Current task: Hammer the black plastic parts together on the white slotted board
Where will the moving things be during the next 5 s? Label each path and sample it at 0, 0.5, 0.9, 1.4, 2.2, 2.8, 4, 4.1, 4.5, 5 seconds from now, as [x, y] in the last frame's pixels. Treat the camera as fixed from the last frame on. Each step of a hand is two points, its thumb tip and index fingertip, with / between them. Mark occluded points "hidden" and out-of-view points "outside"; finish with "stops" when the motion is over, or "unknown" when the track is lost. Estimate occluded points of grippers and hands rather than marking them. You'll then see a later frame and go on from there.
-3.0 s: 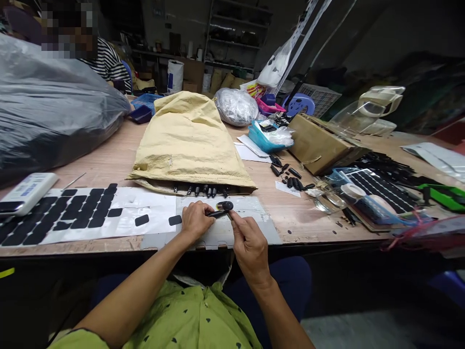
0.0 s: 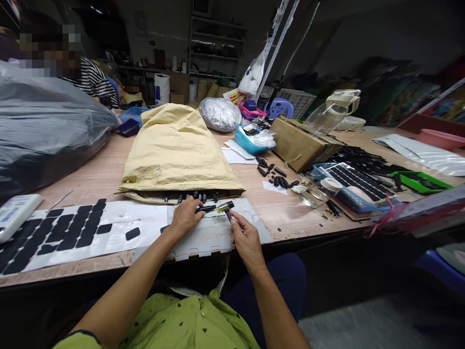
small black and yellow mallet: [230, 218] [223, 216] [220, 217] [235, 216] [234, 216] [234, 217] [229, 217] [224, 219] [218, 223] [231, 217]
black plastic part: [206, 208] [205, 215] [205, 215] [206, 208] [218, 247] hidden hidden hidden hidden hidden
black plastic part: [166, 198] [166, 198] [166, 198] [166, 198] [166, 198] [166, 199] [201, 220] stops
left hand: [203, 212]/[203, 208] [203, 218]/[203, 215] [202, 219]/[204, 215] [201, 207]/[199, 218] [210, 245]/[208, 246] [174, 199]/[172, 202] [201, 224]/[201, 220] stops
right hand: [232, 218]/[229, 211] [225, 220]/[221, 210] [222, 220]/[217, 210] [237, 217]/[233, 208] [237, 218]/[234, 209] [237, 218]/[233, 209] [232, 220]/[228, 211] [229, 222]/[223, 213] [222, 227]/[216, 218] [232, 218]/[229, 211]

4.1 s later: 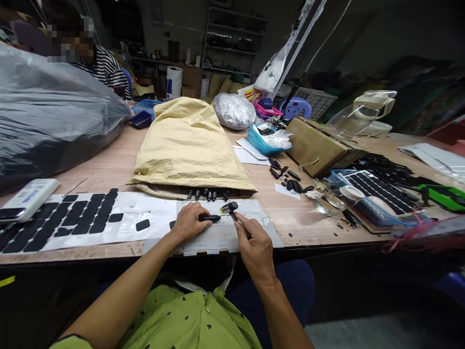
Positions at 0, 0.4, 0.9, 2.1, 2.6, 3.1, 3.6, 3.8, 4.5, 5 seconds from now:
small black and yellow mallet: [235, 218] [228, 222] [242, 217] [246, 218] [246, 217] [246, 218] [236, 224] [233, 225] [252, 217] [251, 217]
black plastic part: [190, 195] [190, 195] [190, 195] [190, 195] [189, 194] [211, 218] [212, 218] [211, 218] [209, 217] [212, 224]
left hand: [210, 221]/[210, 217] [210, 221]/[211, 217] [210, 222]/[209, 217] [202, 211]/[201, 208] [191, 199]/[186, 201] [210, 222]/[210, 217] [212, 221]/[213, 218] [212, 221]/[213, 218] [206, 221]/[209, 216] [211, 229]/[211, 224]
right hand: [240, 222]/[235, 213] [233, 227]/[226, 216] [242, 218]/[240, 211] [247, 218]/[245, 212] [247, 218]/[245, 212] [248, 217]/[245, 211] [240, 230]/[233, 217] [238, 231]/[230, 219] [252, 217]/[249, 210] [251, 217]/[249, 210]

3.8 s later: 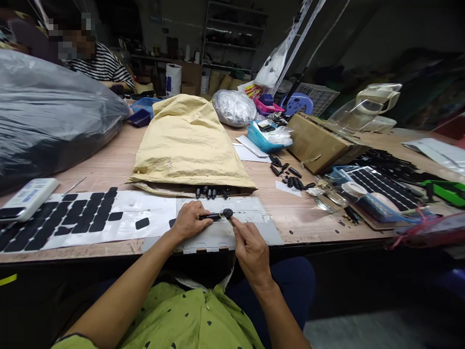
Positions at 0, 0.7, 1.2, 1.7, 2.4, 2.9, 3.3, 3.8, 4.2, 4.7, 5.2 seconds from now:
small black and yellow mallet: [232, 223] [252, 214] [251, 215] [251, 214] [251, 214] [250, 213] [236, 220] [224, 221] [244, 213] [252, 210] [252, 211]
black plastic part: [198, 193] [198, 193] [198, 193] [198, 193] [204, 209] [213, 217] [213, 218] [211, 218] [212, 219] [212, 214] [210, 268]
left hand: [211, 219]/[213, 216] [206, 219]/[208, 214] [211, 227]/[210, 222] [212, 234]/[211, 228] [199, 214]/[199, 211] [209, 221]/[209, 217] [210, 221]/[209, 217] [210, 222]/[210, 218] [211, 220]/[210, 217] [207, 208]/[204, 224] [212, 274]/[212, 263]
right hand: [237, 229]/[229, 216] [252, 214]/[249, 208] [251, 214]/[249, 208] [250, 214]/[249, 208] [249, 213]/[249, 208] [250, 213]/[248, 209] [241, 223]/[237, 211] [228, 227]/[222, 216] [244, 215]/[242, 208] [251, 211]/[250, 205] [251, 211]/[250, 205]

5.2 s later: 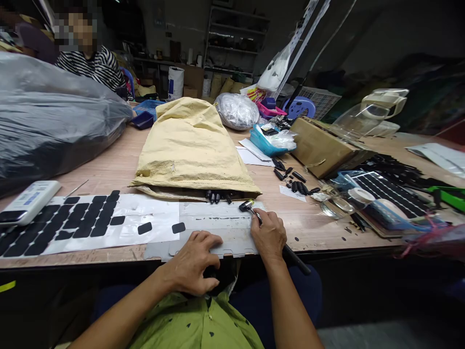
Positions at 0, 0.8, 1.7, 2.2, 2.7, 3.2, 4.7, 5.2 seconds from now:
small black and yellow mallet: [257, 216] [257, 216] [261, 212] [256, 200] [229, 227] [254, 187] [245, 216] [246, 215]
black plastic part: hidden [207, 192] [214, 222] [215, 220] [210, 222] [214, 221] hidden hidden
left hand: [217, 282]/[217, 271] [212, 191]/[204, 194] [211, 226]/[211, 221] [210, 224]/[211, 220] [211, 225]/[212, 220] [210, 225]/[210, 221] [185, 282]/[182, 275] [213, 300]/[207, 310]
right hand: [256, 216]/[254, 210] [256, 216]/[254, 210] [261, 215]/[258, 207] [254, 206]/[252, 195] [234, 230]/[227, 219] [254, 186]/[264, 165] [243, 210]/[243, 217] [244, 210]/[243, 217]

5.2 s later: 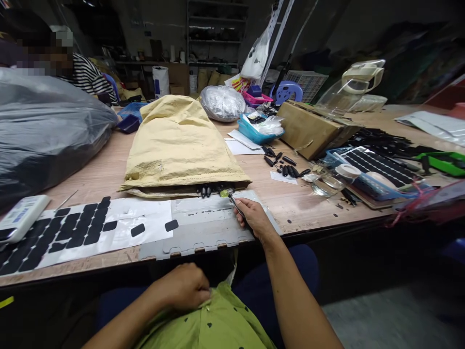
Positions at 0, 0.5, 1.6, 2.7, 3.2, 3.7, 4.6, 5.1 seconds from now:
small black and yellow mallet: [236, 206] [236, 205] [225, 214] [245, 208] [245, 208] [244, 207] [228, 214] [218, 220]
black plastic part: hidden [204, 189] [206, 218] [203, 206] [214, 270] hidden hidden hidden
black plastic part: hidden hidden hidden hidden hidden [201, 191] [204, 217] [202, 217]
left hand: [210, 291]/[205, 302] [206, 192]/[202, 193] [206, 222]/[205, 217] [199, 207]/[197, 222] [213, 276]/[212, 264] [205, 194]/[200, 196] [201, 220]/[201, 216] [201, 219]/[203, 216]
right hand: [233, 200]/[234, 208] [234, 199]/[235, 208] [229, 222]/[222, 212] [246, 207]/[242, 201] [245, 207]/[242, 201] [245, 207]/[242, 201] [232, 216]/[226, 205] [223, 224]/[215, 214]

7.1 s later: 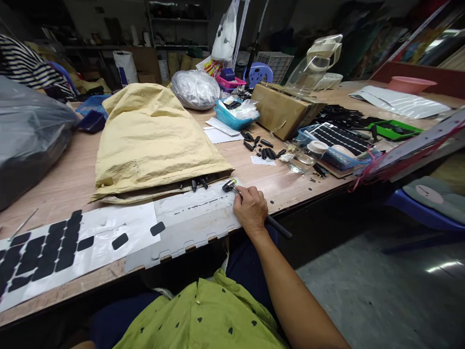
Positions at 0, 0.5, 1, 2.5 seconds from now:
small black and yellow mallet: [240, 195] [240, 194] [240, 194] [211, 211]
black plastic part: [194, 184] [194, 184] [194, 184] [192, 213]
right hand: [239, 195]/[236, 187] [240, 195]/[237, 187] [240, 194]/[238, 188] [214, 213]/[207, 205]

